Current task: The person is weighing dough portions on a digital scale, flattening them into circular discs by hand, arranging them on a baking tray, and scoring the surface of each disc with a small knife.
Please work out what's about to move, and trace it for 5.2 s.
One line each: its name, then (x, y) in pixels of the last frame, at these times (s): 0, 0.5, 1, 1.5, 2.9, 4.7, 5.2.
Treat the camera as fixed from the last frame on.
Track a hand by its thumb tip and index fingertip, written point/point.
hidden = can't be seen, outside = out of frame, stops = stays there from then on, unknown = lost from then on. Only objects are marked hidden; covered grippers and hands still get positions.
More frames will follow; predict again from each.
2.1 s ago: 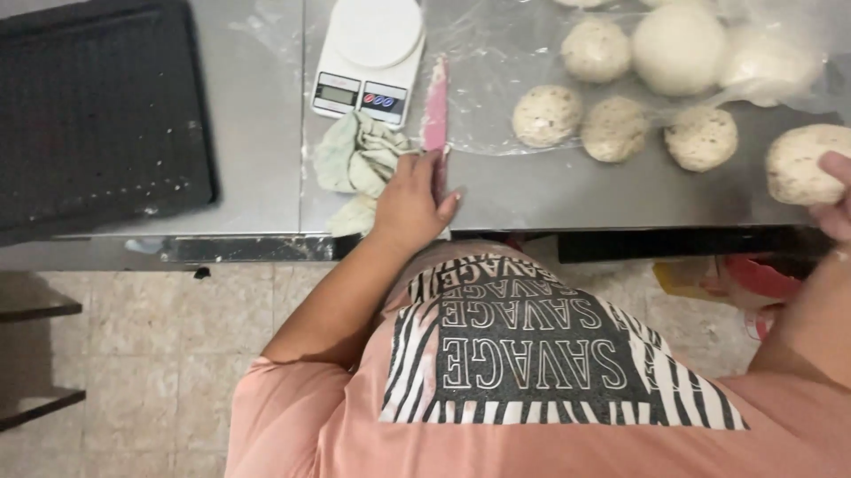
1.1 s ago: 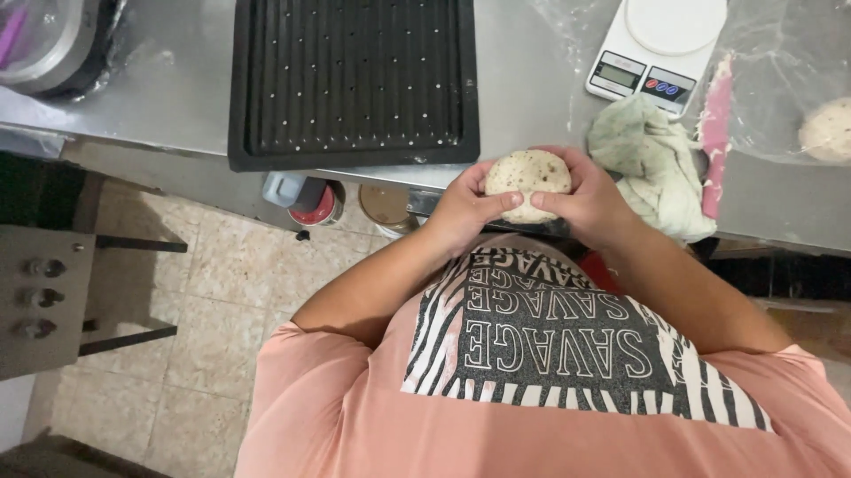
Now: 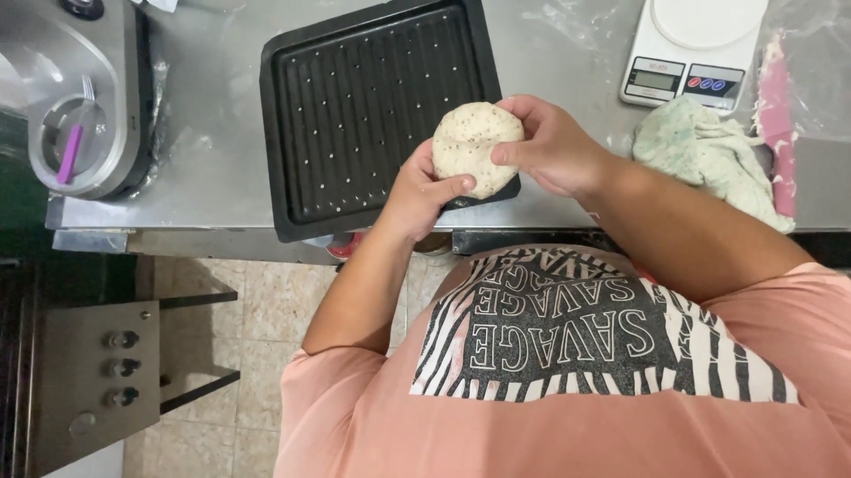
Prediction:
seeded dough portion: (476, 149) (468, 149) (460, 152) (453, 148) (453, 138) (458, 145) (458, 145)
left hand: (479, 178)/(465, 136) (452, 164)/(448, 138) (447, 149)/(434, 142) (445, 162)/(421, 124) (460, 211)/(446, 135) (591, 259)/(592, 245) (589, 271)/(597, 266)
right hand: (473, 164)/(478, 117) (463, 145)/(470, 119) (455, 150)/(459, 117) (472, 158)/(461, 107) (471, 194)/(456, 122) outside unknown

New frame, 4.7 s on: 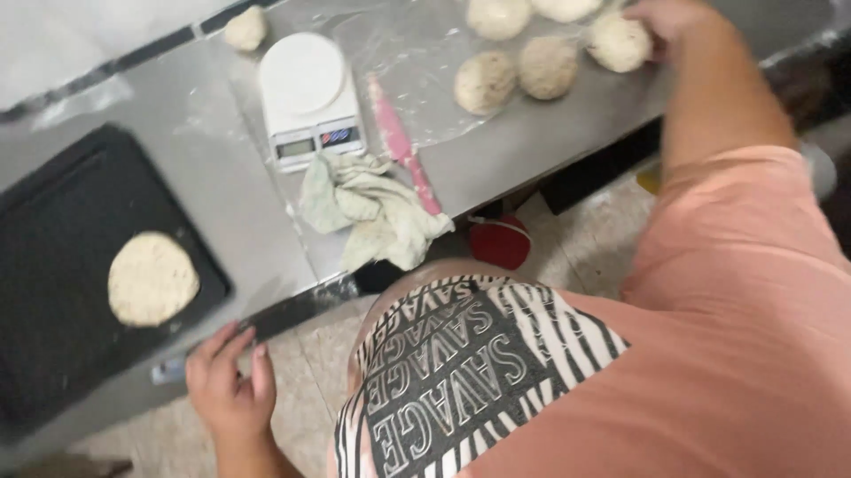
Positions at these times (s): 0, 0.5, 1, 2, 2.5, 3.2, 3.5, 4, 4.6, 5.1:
seeded dough portion: (620, 41) hidden hidden (42, 362) outside (8, 365) (8, 359) (3, 369) outside (16, 358)
left hand: (254, 342)/(249, 330) (260, 353)/(265, 344) (165, 379)/(172, 373) (14, 469)/(19, 465) (64, 432)/outside (65, 417)/(24, 364) (56, 409)/(20, 352) (22, 405)/outside (62, 435)/(30, 374) (62, 410)/(11, 363)

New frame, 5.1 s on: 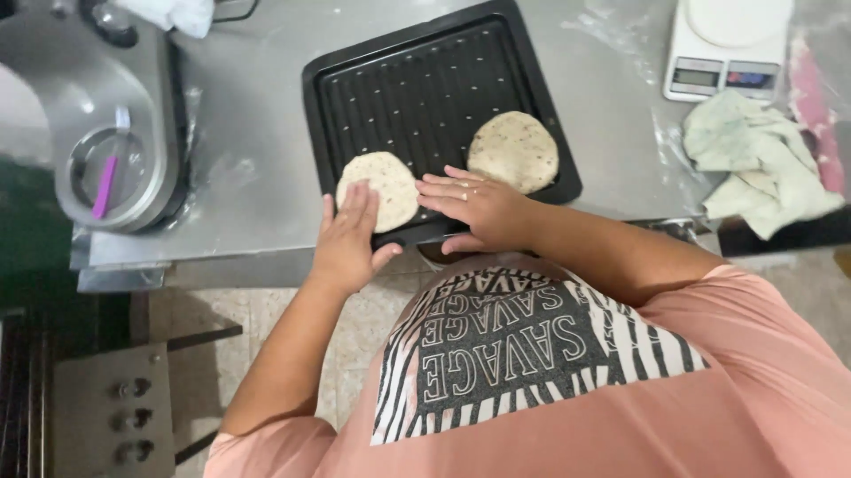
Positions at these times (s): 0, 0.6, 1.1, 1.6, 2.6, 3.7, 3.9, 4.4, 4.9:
seeded dough portion: hidden outside outside outside hidden (347, 110) (336, 106) (347, 113) (352, 113)
black perforated baking tray: (436, 127) (436, 127) (436, 127) (436, 127) (443, 131) (421, 137) stops
clear plastic sheet: hidden outside (845, 38) outside outside hidden hidden hidden hidden
left hand: (403, 251)/(372, 194) (456, 237)/(410, 186) (563, 251)/(536, 216) (558, 269)/(538, 245) (402, 249)/(395, 238) (335, 194)/(316, 167) (373, 169)/(343, 119) (377, 163)/(355, 113) (366, 138)/(352, 96)
right hand: (443, 259)/(422, 204) outside outside outside outside (344, 120)/(343, 67) (376, 165)/(343, 103) (377, 155)/(353, 114) (366, 156)/(346, 99)

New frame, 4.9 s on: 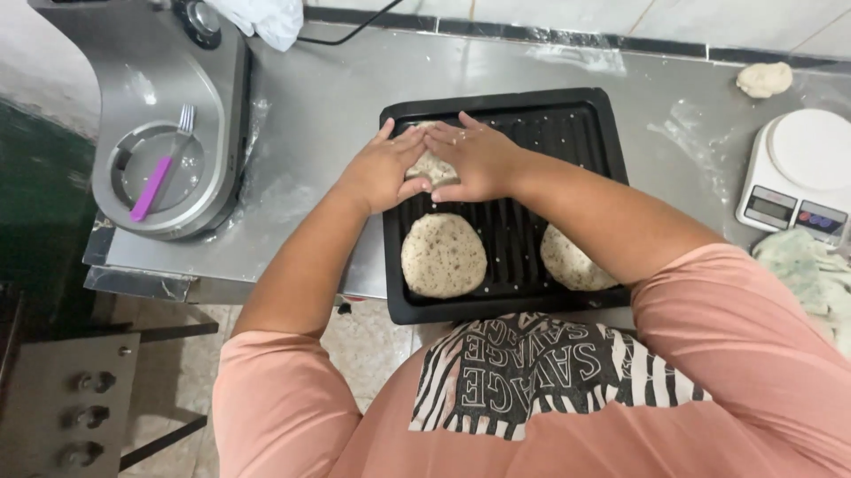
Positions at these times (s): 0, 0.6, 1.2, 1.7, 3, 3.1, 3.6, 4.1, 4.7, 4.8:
left hand: (439, 182)/(429, 134) (436, 201)/(427, 155) (449, 219)/(437, 166) (456, 187)/(439, 139) (450, 290)/(437, 223) (448, 290)/(434, 222) (450, 336)/(434, 263) (476, 335)/(461, 267) (607, 315)/(599, 248) (617, 295)/(610, 228)
right hand: (434, 200)/(425, 137) (462, 202)/(441, 147) (465, 236)/(445, 171) (447, 209)/(439, 140) (467, 308)/(449, 237) (469, 304)/(453, 234) (490, 340)/(466, 273) (508, 344)/(483, 278) (731, 347)/(737, 312) (808, 343)/(813, 317)

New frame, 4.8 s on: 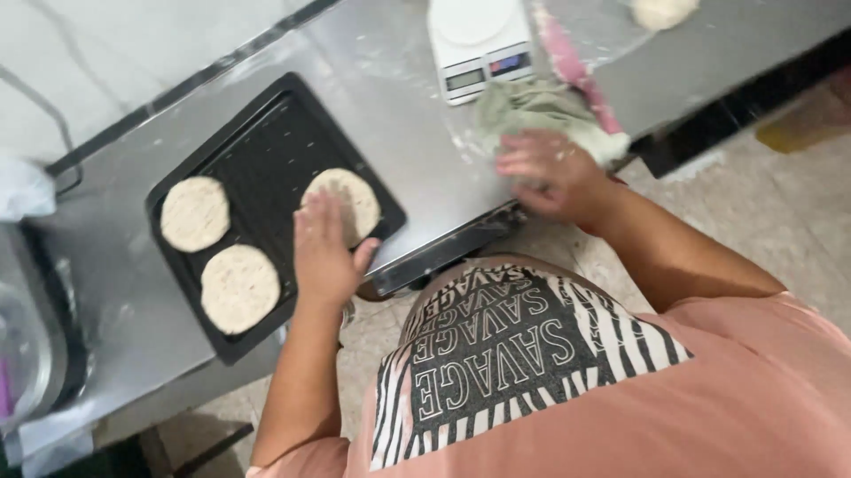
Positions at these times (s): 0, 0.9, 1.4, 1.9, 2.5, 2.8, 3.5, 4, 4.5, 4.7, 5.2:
seeded dough portion: (662, 11) (662, 11) (667, 5) (687, 18) (571, 87) (332, 189) (281, 135) (266, 143) (266, 138) (276, 141) (275, 141)
clear plastic sheet: (612, 24) outside outside stops
left hand: (382, 243)/(338, 197) (501, 209)/(481, 190) (512, 212)/(484, 189) (515, 217)/(494, 197) (419, 259)/(409, 227) (337, 207)/(329, 185) (280, 132)/(268, 132) (295, 189)/(281, 149) (295, 178)/(281, 143) (297, 169)/(281, 131) (293, 164)/(279, 124)
right hand: (511, 192)/(501, 169) outside (651, 1)/outside (695, 46)/(678, 3) (569, 93)/(567, 65) (327, 179)/(329, 165) (273, 132)/(304, 125) (290, 200)/(265, 146) (281, 184)/(284, 141) (282, 177)/(277, 125) (279, 165)/(281, 122)

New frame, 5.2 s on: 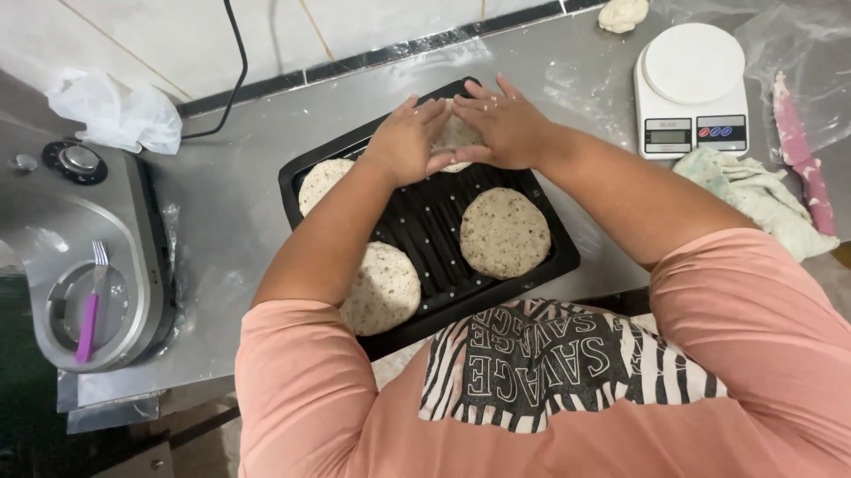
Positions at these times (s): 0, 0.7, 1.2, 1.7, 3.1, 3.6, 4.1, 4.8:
seeded dough portion: hidden hidden hidden hidden outside hidden hidden (410, 231)
clear plastic sheet: (798, 73) (798, 73) (798, 73) (798, 73) (847, 25) (803, 27) stops
left hand: (463, 164)/(451, 118) (457, 203)/(451, 150) (457, 176)/(443, 147) (484, 161)/(462, 109) (563, 329)/(548, 301) (475, 337)/(455, 322) (323, 303)/(305, 294) (326, 309)/(318, 309)
right hand: (452, 162)/(457, 116) (466, 213)/(451, 153) (465, 186)/(463, 131) (585, 203)/(569, 171) outside unknown

